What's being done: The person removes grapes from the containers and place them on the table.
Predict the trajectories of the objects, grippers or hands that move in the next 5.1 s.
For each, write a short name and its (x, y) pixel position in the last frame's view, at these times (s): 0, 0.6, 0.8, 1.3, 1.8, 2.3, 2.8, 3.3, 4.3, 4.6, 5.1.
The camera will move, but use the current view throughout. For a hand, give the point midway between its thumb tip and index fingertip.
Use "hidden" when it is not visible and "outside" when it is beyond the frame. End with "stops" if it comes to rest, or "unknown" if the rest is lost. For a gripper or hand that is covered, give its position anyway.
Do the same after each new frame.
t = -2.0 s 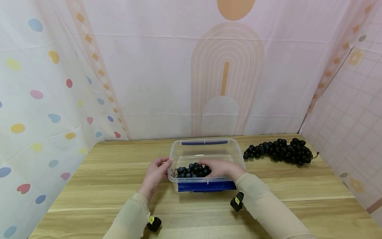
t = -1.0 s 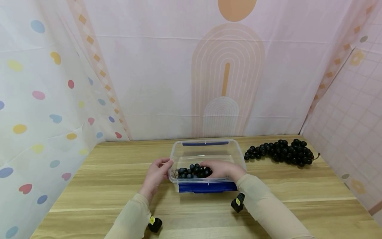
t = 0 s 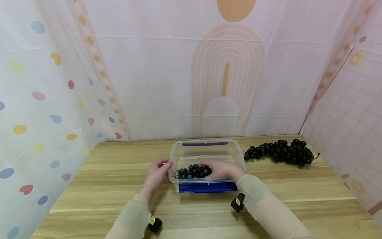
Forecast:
bunch of blue-black grapes: (200, 172) (200, 171) (200, 171) (201, 170) (201, 169) (201, 168) (202, 165) (204, 163) (211, 157) (215, 155) (221, 154)
right hand: (192, 171) (193, 171) (193, 170) (192, 170) (192, 168) (192, 166) (192, 164) (194, 162) (201, 156) (205, 155) (212, 153)

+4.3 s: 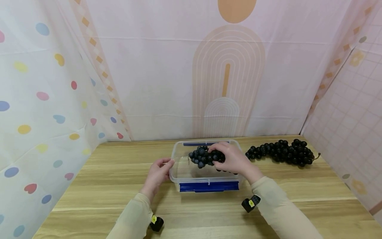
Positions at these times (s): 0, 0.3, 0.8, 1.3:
bunch of blue-black grapes: (212, 157) (216, 155) (222, 154) (230, 152)
right hand: (202, 156) (206, 155) (212, 153) (221, 152)

